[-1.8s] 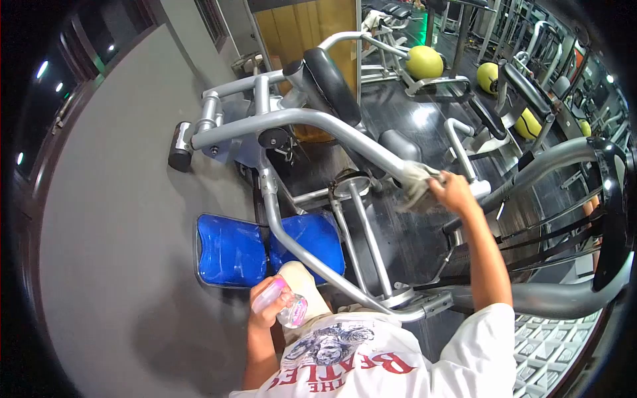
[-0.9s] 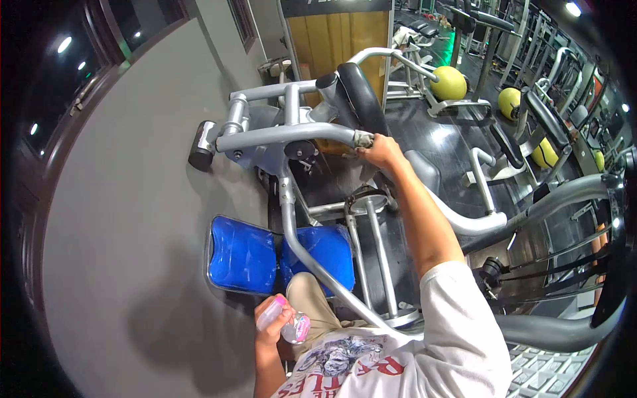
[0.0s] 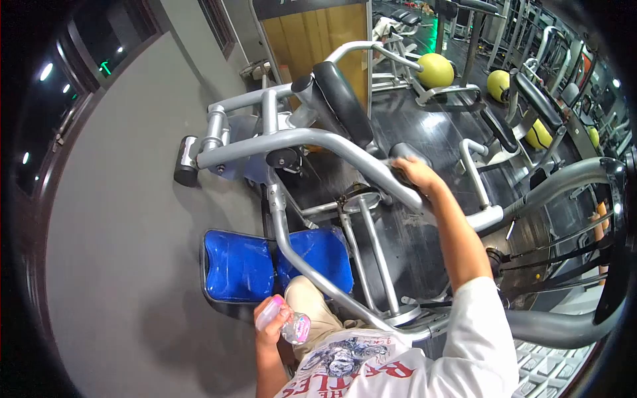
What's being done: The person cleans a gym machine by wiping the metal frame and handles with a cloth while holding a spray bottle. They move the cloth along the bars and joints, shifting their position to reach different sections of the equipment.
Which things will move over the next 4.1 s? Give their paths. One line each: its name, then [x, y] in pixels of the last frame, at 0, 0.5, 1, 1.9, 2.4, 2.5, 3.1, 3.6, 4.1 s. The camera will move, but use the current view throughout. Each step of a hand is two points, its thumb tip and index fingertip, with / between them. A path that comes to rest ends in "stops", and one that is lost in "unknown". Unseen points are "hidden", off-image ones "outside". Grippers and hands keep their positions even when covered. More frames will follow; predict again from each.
grey-beige cleaning cloth: [396, 169] [405, 169] [490, 207] [455, 224] [445, 203] [429, 192] [472, 234] [481, 236] [383, 201]
clear spray bottle with pink nozzle: [289, 323] [294, 323] [312, 306] [334, 304] [312, 314] [315, 316] [311, 315] [290, 319] [293, 322]
left hand: [285, 310]/[284, 308] [290, 313]/[289, 309] [312, 294]/[309, 292] [337, 290]/[335, 287] [312, 300]/[312, 296] [316, 302]/[315, 298] [312, 302]/[311, 299] [291, 305]/[290, 302] [295, 313]/[293, 309]
right hand: [393, 162]/[395, 169] [396, 172]/[400, 180] [517, 202]/[515, 198] [445, 227]/[457, 218] [449, 208]/[456, 207] [433, 198]/[438, 200] [492, 226]/[482, 214] [490, 235]/[485, 222] [419, 197]/[410, 184]

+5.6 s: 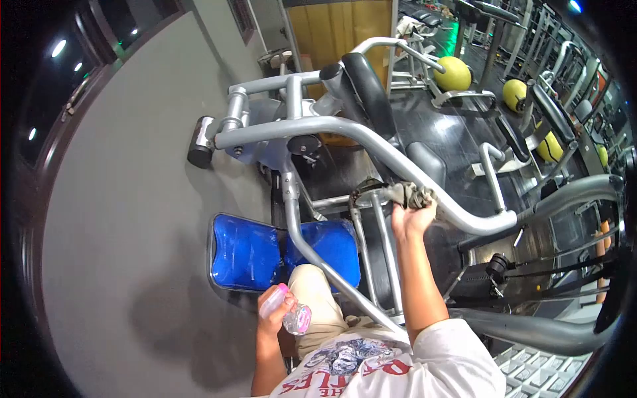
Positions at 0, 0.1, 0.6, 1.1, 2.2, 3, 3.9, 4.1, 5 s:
grey-beige cleaning cloth: [410, 195] [384, 177] [340, 131] [408, 195] [488, 239] [353, 144] [322, 117] [343, 123] [419, 157]
clear spray bottle with pink nozzle: [290, 313] [285, 314] [271, 326] [286, 326] [313, 308] [275, 313] [282, 317] [287, 315] [295, 305]
left hand: [290, 300]/[288, 298] [284, 302]/[281, 300] [265, 313]/[262, 312] [285, 311]/[283, 309] [315, 292]/[316, 290] [275, 299]/[272, 298] [279, 302]/[278, 301] [282, 299]/[281, 298] [295, 289]/[293, 289]
right hand: [428, 194]/[421, 186] [405, 172]/[397, 163] [352, 119]/[342, 123] [425, 185]/[418, 183] [499, 235]/[494, 228] [363, 133]/[349, 135] [329, 126]/[332, 113] [352, 134]/[357, 121] [418, 158]/[414, 160]

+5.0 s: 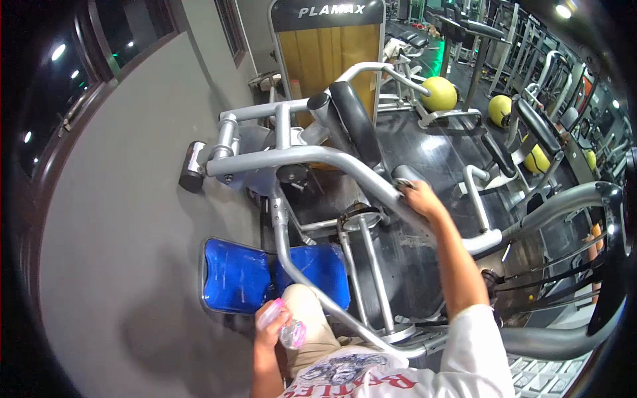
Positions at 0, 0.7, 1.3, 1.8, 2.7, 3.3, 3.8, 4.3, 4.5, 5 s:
grey-beige cleaning cloth: [403, 184] [410, 192] [404, 191] [479, 235] [483, 215] [457, 163] [475, 164] [472, 199] [472, 188] [468, 183]
clear spray bottle with pink nozzle: [287, 328] [293, 321] [320, 298] [406, 263] [418, 233] [418, 228] [417, 229] [419, 234] stops
left hand: [285, 313]/[284, 313] [292, 307]/[289, 306] [327, 288]/[324, 285] [420, 257]/[424, 247] [440, 211]/[444, 210] [442, 211]/[444, 212] [438, 210]/[443, 208] [438, 212]/[441, 213] stops
right hand: [402, 186]/[399, 187] [409, 196]/[408, 198] [406, 199]/[408, 195] [485, 242]/[484, 234] [482, 225]/[490, 214] [463, 165]/[463, 158] [474, 165]/[474, 161] [472, 218]/[469, 206] [475, 195]/[483, 183] [474, 174]/[468, 179]

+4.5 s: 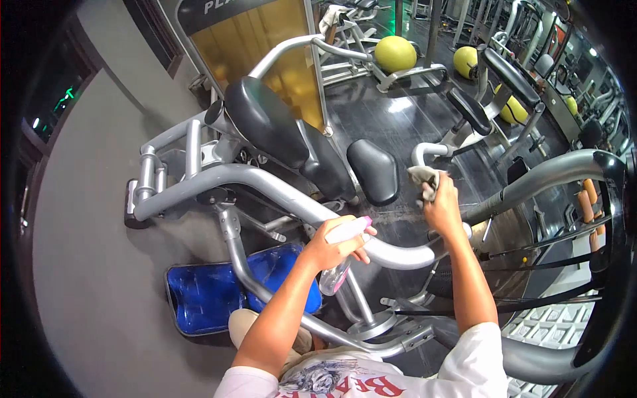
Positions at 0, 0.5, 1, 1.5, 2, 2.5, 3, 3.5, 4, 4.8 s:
grey-beige cleaning cloth: [423, 180] [420, 170] [421, 183] [404, 138] [398, 195] [424, 171] [420, 238] [353, 230] [352, 234] [359, 231]
clear spray bottle with pink nozzle: [337, 266] [337, 268] [338, 269] [339, 265] [335, 269] [339, 271] [339, 272] [282, 325] [224, 360] [194, 367]
left hand: [364, 235]/[371, 234] [365, 232]/[370, 235] [367, 237]/[369, 237] [362, 231]/[368, 225] [359, 228]/[367, 222] [361, 235]/[367, 230] [359, 234]/[365, 216] [271, 301]/[274, 300] [203, 349]/[202, 345] [177, 354]/[181, 351]
right hand: [428, 189]/[438, 171] [427, 157]/[420, 164] [417, 191]/[421, 179] [409, 141]/[414, 137] [394, 192]/[396, 183] [427, 181]/[429, 169] [429, 250]/[423, 233] [355, 240]/[351, 221] [366, 246]/[355, 227] [361, 234]/[361, 219]

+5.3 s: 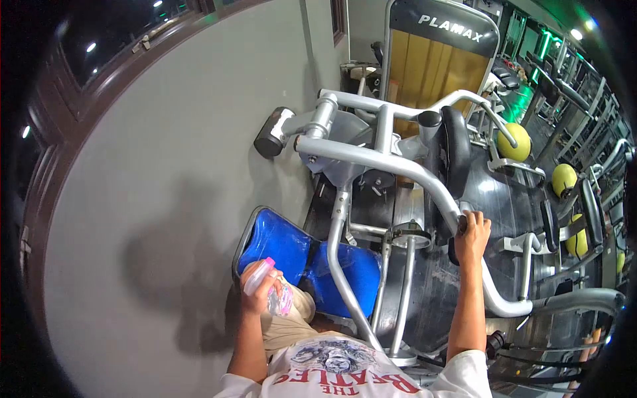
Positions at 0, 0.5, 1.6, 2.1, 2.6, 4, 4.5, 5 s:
grey-beige cleaning cloth: [462, 223] [467, 212] [296, 130] [318, 137] [313, 136] [314, 111] [326, 105] [327, 100]
clear spray bottle with pink nozzle: [274, 293] [263, 239] [279, 196] [269, 193] [268, 192] [272, 190] stops
left hand: [272, 272]/[275, 276] [271, 214]/[271, 218] [288, 186]/[288, 192] [278, 185]/[277, 191] [277, 183]/[276, 190] [281, 183]/[280, 188] stops
right hand: [465, 226]/[466, 214] [462, 208]/[470, 208] [294, 129]/[294, 121] [322, 146]/[316, 129] [317, 145]/[312, 129] [307, 112]/[322, 111] [320, 107]/[333, 105] [321, 102]/[331, 101]

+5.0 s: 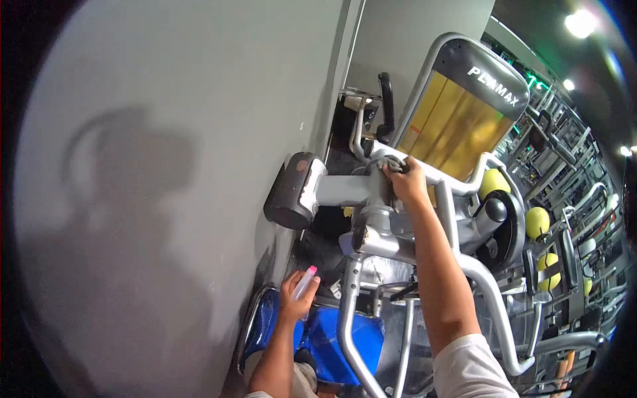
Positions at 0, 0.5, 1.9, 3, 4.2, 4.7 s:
grey-beige cleaning cloth: [392, 165] [389, 184] [336, 185] [312, 182] [311, 163] [315, 195]
right hand: [384, 167]/[396, 168] [383, 191]/[393, 186] [350, 180]/[335, 175] [330, 188]/[321, 180] [330, 178]/[326, 168] [337, 192]/[314, 188]

